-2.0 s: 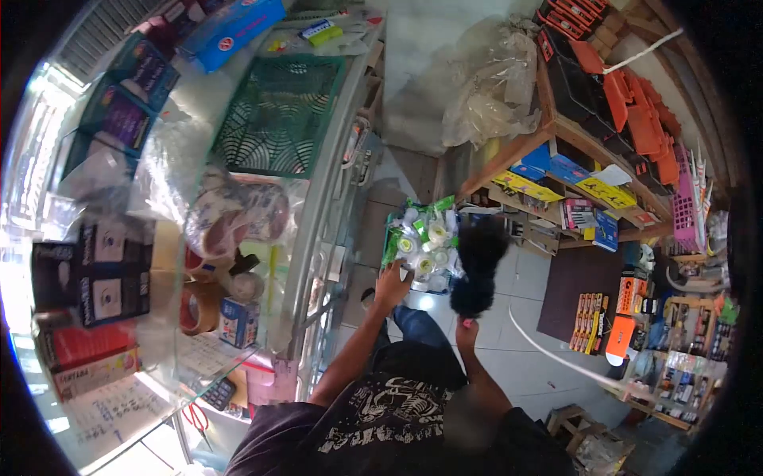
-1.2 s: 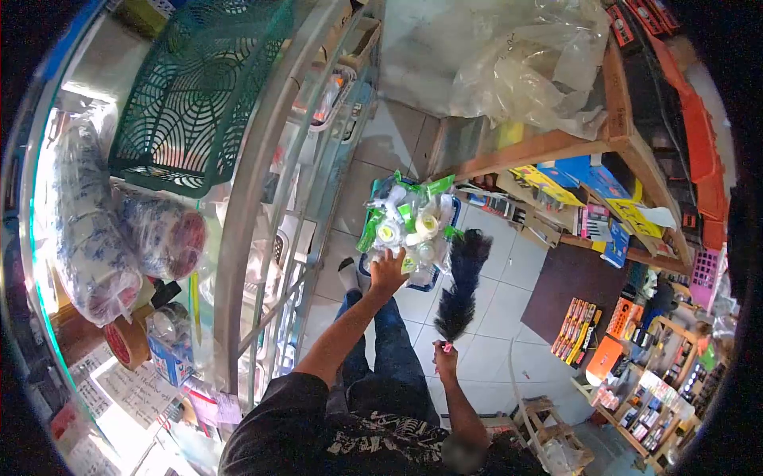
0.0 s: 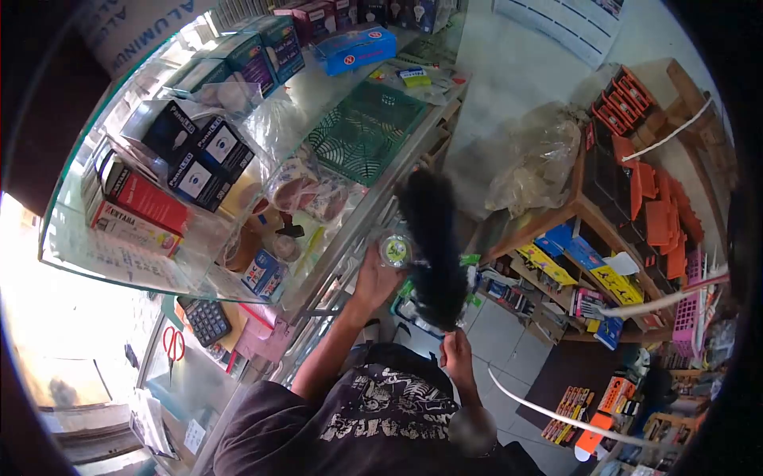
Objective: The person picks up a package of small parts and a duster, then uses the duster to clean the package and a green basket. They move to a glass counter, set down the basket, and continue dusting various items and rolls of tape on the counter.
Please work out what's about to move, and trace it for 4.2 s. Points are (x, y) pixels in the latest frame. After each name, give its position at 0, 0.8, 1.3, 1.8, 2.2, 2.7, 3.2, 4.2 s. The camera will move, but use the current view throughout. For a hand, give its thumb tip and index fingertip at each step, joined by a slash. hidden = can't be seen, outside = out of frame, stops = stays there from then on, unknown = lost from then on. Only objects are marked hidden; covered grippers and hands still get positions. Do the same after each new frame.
black feather duster with pink handle: (434, 253) (403, 249) (394, 251) (391, 255) (371, 259) (356, 266) (387, 252) (420, 238)
plastic-wrapped white bulb with green label: (396, 250) (368, 237) hidden hidden hidden (388, 251) (383, 243) (373, 226)
left hand: (374, 242)/(398, 236) (358, 224)/(381, 212) (347, 227)/(369, 218) (354, 229)/(372, 216) (362, 246)/(377, 232) (378, 256)/(399, 252) (362, 229)/(409, 226) (364, 222)/(392, 212)
right hand: (450, 334)/(443, 336) (437, 338)/(437, 351) (434, 338)/(440, 352) (434, 335)/(435, 346) (420, 339)/(425, 352) (416, 342)/(424, 352) (431, 332)/(430, 342) (435, 325)/(434, 340)

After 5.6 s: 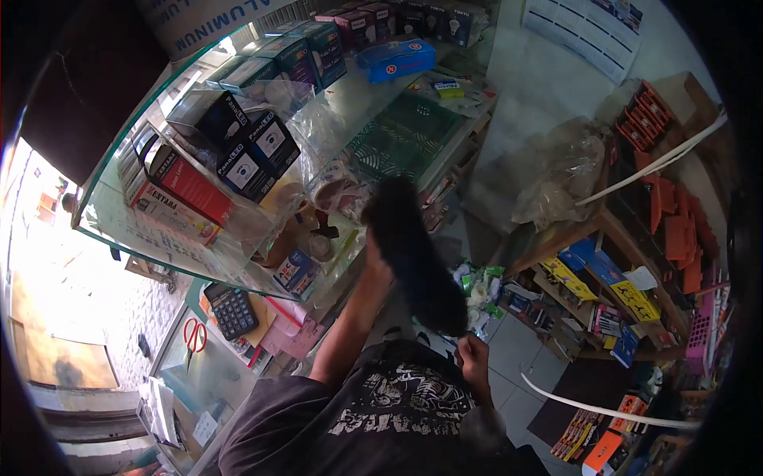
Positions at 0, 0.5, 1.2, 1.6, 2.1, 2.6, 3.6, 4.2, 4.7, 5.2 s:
black feather duster with pink handle: (416, 259) (514, 253) (464, 283) (467, 279) (472, 272) (472, 272) (472, 272) (460, 289) (458, 290) (498, 302)
plastic-wrapped white bulb with green label: hidden (402, 222) (400, 288) (404, 288) (425, 230) (368, 145) (369, 155) stops
left hand: (389, 205)/(413, 191) (375, 213)/(406, 206) (381, 277)/(406, 274) (396, 279)/(407, 274) (414, 232)/(410, 216) (416, 205)/(406, 176) (422, 205)/(408, 173) (433, 311)/(435, 307) (443, 299)/(440, 285) (451, 302)/(452, 278)
right hand: (459, 339)/(459, 352) (495, 316)/(481, 321) (459, 330)/(466, 328) (460, 317)/(476, 315) (435, 231)/(436, 221) (371, 133)/(376, 137) (398, 114)/(413, 106) (457, 324)/(466, 327) (459, 330)/(462, 331) (470, 339)/(468, 341)

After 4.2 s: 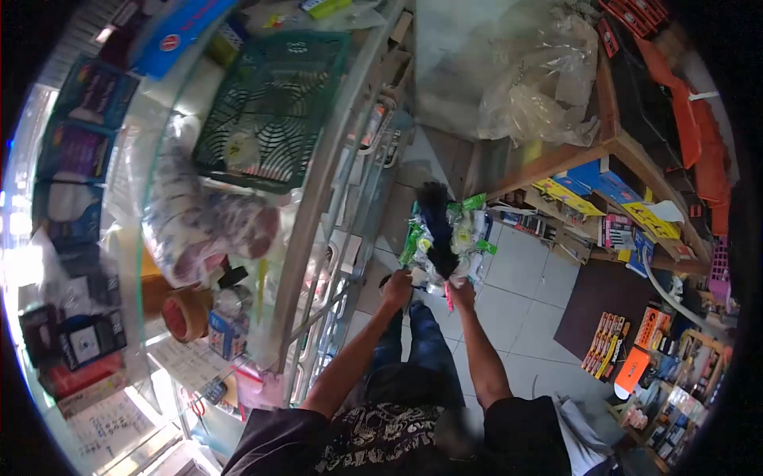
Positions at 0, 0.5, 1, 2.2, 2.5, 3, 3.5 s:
black feather duster with pink handle: (439, 233) (436, 235) (487, 243) (388, 251) (349, 266) (337, 279) (340, 277)
plastic-wrapped white bulb with green label: (422, 245) (422, 243) (422, 241) (316, 275) (313, 288) (308, 309) (304, 330)
left hand: (411, 280)/(412, 274) (421, 256)/(412, 239) (431, 256)/(424, 228) (311, 267)/(318, 240) (300, 282)/(308, 257) (279, 286)/(295, 282) (288, 298)/(322, 273)
right hand: (446, 280)/(457, 278) (449, 287)/(454, 286) (462, 305)/(462, 306) (437, 365)/(431, 355) (436, 362)/(430, 347) (436, 366)/(431, 366) (429, 371)/(423, 377)

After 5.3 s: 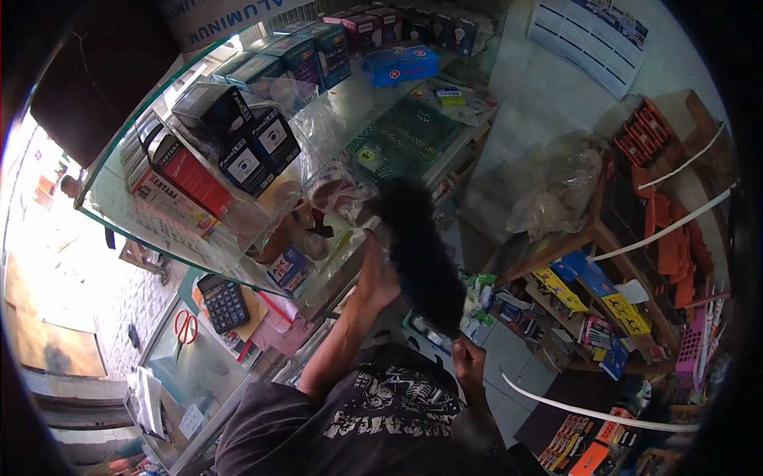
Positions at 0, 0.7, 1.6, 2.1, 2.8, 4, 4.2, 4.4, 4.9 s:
black feather duster with pink handle: (422, 259) (428, 270) (455, 289) (471, 280) (439, 290) (442, 280) stops
plastic-wrapped white bulb with green label: hidden (407, 273) (426, 293) (408, 312) (389, 318) (394, 123) (387, 138) stops
left hand: (379, 228)/(415, 224) (387, 242)/(428, 247) (410, 270)/(439, 280) (407, 301)/(416, 307) (384, 307)/(394, 312) (425, 212)/(418, 184) (428, 218)/(420, 187) (425, 220)/(418, 192) (425, 223)/(419, 195)
right hand: (455, 344)/(449, 345) (461, 351)/(455, 357) (467, 358)/(461, 367) (462, 324)/(465, 323) (445, 338)/(458, 335) (402, 119)/(408, 119) (385, 132)/(392, 134) (380, 134)/(391, 139) (370, 141)/(386, 140)

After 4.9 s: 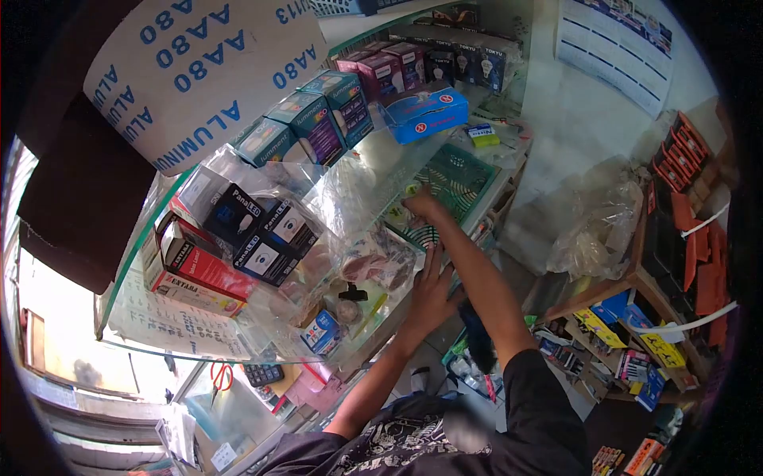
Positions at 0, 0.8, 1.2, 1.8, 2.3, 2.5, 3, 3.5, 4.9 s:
black feather duster with pink handle: (478, 338) (478, 338) (477, 336) (473, 335) (476, 336) (485, 341) (504, 324) (454, 329) (460, 318)
plastic-wrapped white bulb with green label: (511, 341) (511, 341) (511, 341) (511, 338) (505, 341) (476, 345) (445, 334) hidden (430, 321)
left hand: (460, 289)/(454, 260) (466, 317)/(469, 302) (485, 359)/(488, 351) (508, 352)/(515, 347) (506, 341)/(507, 333) (475, 340)/(481, 335) (433, 333)/(445, 320) (453, 333)/(457, 318) (422, 307)/(441, 307)
right hand: (401, 195)/(418, 190) (544, 273)/(544, 267) (490, 378)/(500, 377) (484, 389)/(491, 387) (486, 390)/(493, 392) (485, 397)/(490, 403) (479, 410)/(479, 402) (473, 416)/(470, 407) (473, 412)/(470, 404)

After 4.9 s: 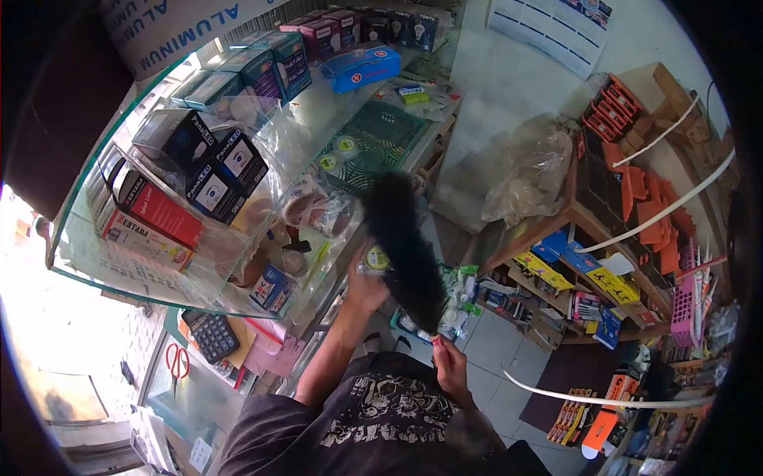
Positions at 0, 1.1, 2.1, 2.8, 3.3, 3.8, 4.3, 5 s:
black feather duster with pink handle: (405, 255) (405, 262) (399, 257) (414, 258) (418, 260) (419, 255) (423, 243) (393, 255)
plastic-wrapped white bulb with green label: (377, 258) (377, 255) hidden (383, 232) (391, 244) (395, 250) (398, 260) hidden
left hand: (368, 245)/(386, 242) (378, 252)/(390, 235) (389, 248)/(404, 237) (386, 240)/(379, 218) (392, 245)/(376, 226) (401, 256)/(394, 237) (403, 272)/(399, 256) (385, 254)/(391, 237)

